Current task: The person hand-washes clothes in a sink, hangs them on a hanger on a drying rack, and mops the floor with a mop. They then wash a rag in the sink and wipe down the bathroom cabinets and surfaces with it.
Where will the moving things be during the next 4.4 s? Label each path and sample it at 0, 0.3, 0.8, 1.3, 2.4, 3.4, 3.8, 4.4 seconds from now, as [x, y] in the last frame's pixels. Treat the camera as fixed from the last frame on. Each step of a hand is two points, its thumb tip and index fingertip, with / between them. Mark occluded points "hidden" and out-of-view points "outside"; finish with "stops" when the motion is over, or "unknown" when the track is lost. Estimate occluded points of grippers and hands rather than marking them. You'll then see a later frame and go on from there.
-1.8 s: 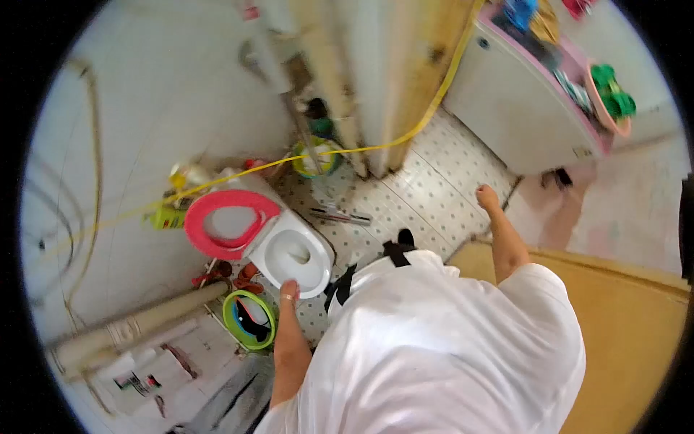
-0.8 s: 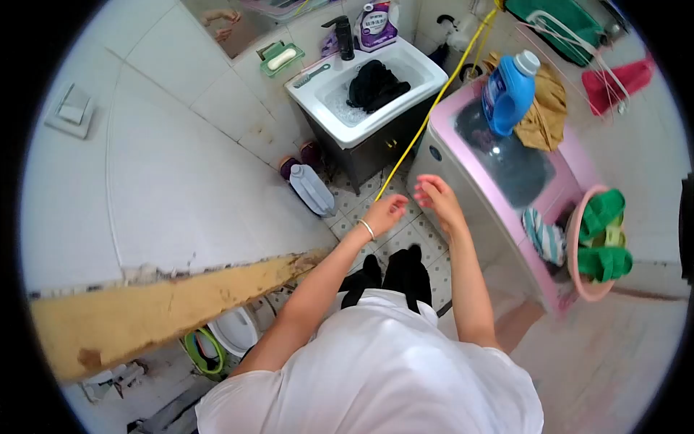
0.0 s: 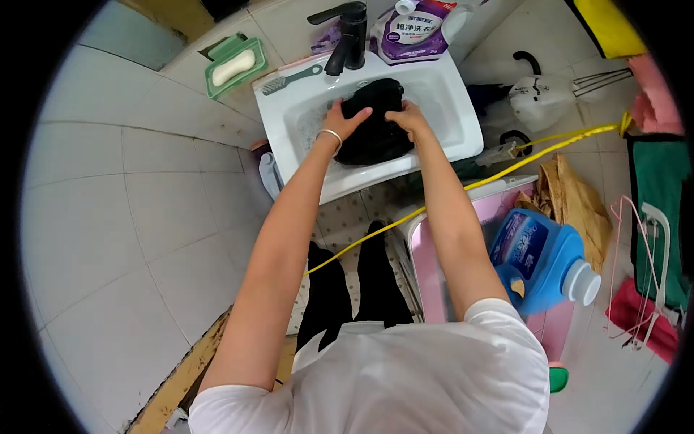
black garment: [373, 123] [367, 115] [366, 118] [358, 121] [360, 117] [362, 113] [363, 106] [367, 111]
left hand: [367, 111]/[339, 100] [336, 117]/[333, 117] [318, 129]/[303, 123] [359, 152]/[350, 133] [349, 123]/[338, 122] [349, 133]/[354, 117] [353, 119]/[352, 110] [330, 122]/[325, 109]
right hand: [382, 116]/[393, 105] [396, 86]/[402, 66] [444, 56]/[449, 34] [375, 141]/[371, 118] [375, 105]/[380, 97] [372, 139]/[367, 113] [371, 119]/[373, 109] [430, 78]/[419, 69]

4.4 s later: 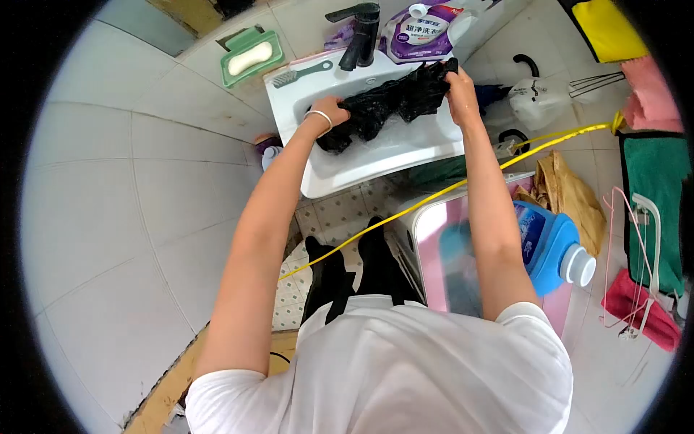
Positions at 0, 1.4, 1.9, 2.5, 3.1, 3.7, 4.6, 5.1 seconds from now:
black garment: [385, 104] [396, 120] [376, 79] [386, 68] [383, 120] [367, 113] [375, 98] [391, 46]
left hand: [344, 114]/[339, 102] [390, 152]/[372, 135] [393, 50]/[389, 30] [376, 101]/[367, 75] [373, 129]/[352, 98] [358, 131]/[354, 109] [341, 91]/[345, 100] [365, 56]/[387, 98]
right hand: [445, 76]/[435, 67] [428, 83]/[418, 64] [381, 107]/[391, 51] outside [408, 116]/[404, 93] [382, 125]/[375, 103] [393, 67]/[387, 48] [479, 4]/outside

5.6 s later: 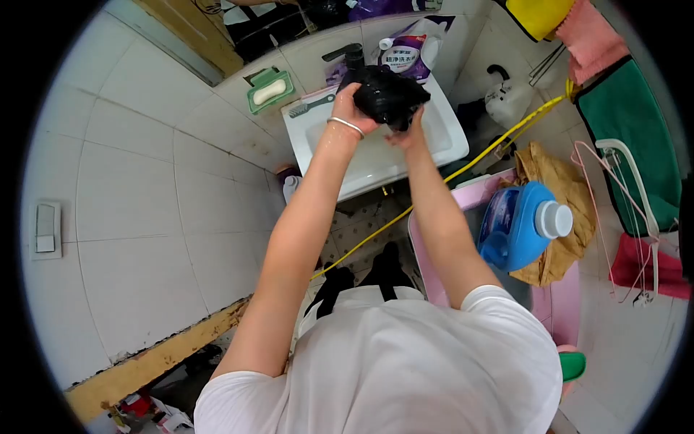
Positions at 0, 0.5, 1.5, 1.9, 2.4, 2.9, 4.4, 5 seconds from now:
black garment: [387, 97] [373, 124] [374, 120] [373, 119] [376, 100] [373, 96] [364, 82] [347, 88]
left hand: [363, 82]/[377, 76] [330, 132]/[354, 145] [365, 125]/[371, 108] [369, 142]/[382, 130] [361, 135]/[375, 133] [354, 130]/[370, 130] [363, 89]/[359, 71] [382, 122]/[381, 115]
right hand: [422, 97]/[397, 97] [401, 96]/[387, 95] [365, 102]/[359, 110] [355, 101]/[356, 112] [385, 75]/[365, 76] [377, 75]/[362, 71] [376, 65]/[358, 68] [325, 86]/[327, 90]

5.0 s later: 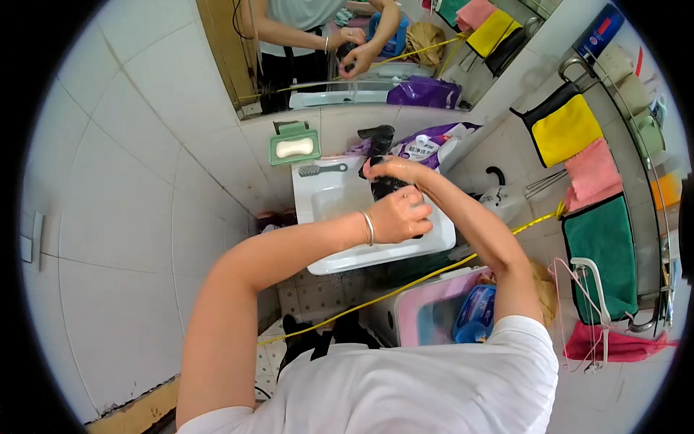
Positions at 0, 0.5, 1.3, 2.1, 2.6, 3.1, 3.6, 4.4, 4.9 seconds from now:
black garment: [390, 187] [384, 201] [388, 181] [387, 187] [390, 195] [381, 185] outside outside outside
white clip hanger: [592, 309] [592, 309] [592, 309] [601, 304] [598, 310] [585, 407] [539, 394] [113, 421] [91, 410]
left hand: [416, 230]/[419, 226] [415, 229]/[420, 223] [396, 225]/[414, 222] [358, 151]/[379, 153] [364, 158]/[381, 162] [339, 161]/[364, 152] outside outside unknown
right hand: [367, 174]/[365, 178] [363, 177]/[363, 169] [386, 143]/[392, 138] [618, 349]/[625, 344] [617, 344]/[619, 331] outside outside unknown

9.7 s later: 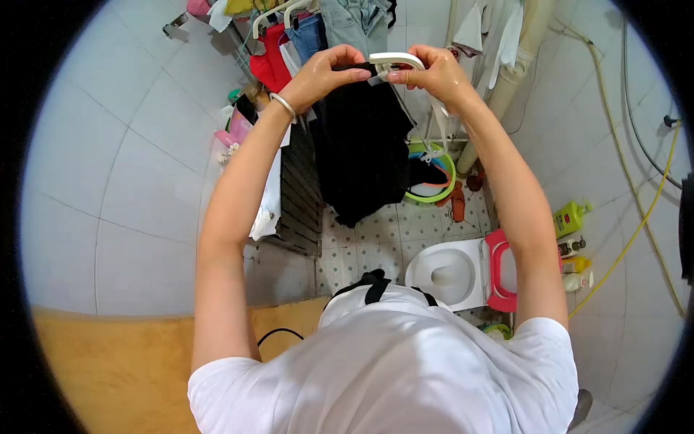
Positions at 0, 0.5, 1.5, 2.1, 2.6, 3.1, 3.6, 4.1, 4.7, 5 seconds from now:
black garment: [361, 146] [381, 154] [348, 147] [349, 148] [366, 135] [382, 124] [387, 136] [374, 134] [380, 125] [369, 134]
white clip hanger: [425, 100] [426, 103] [348, 78] [328, 53] [324, 52] [328, 104] [326, 116] [310, 102] [314, 117] [310, 113]
left hand: [368, 74]/[364, 67] [383, 74]/[388, 56] [252, 87]/[255, 80] [247, 101]/[251, 99] [274, 114]/[273, 112] [339, 31]/[351, 31] [356, 34]/[355, 41] [336, 18]/[339, 24] [342, 30]/[347, 35] [357, 36]/[359, 40]
right hand: [390, 77]/[399, 69] [415, 62]/[412, 40] [441, 95]/[440, 87] [452, 44]/[416, 63] [409, 10]/[400, 32] [351, 30]/[364, 44] [392, 44]/[390, 36] [386, 34]/[379, 30] [381, 31]/[379, 27] [374, 36]/[377, 31]

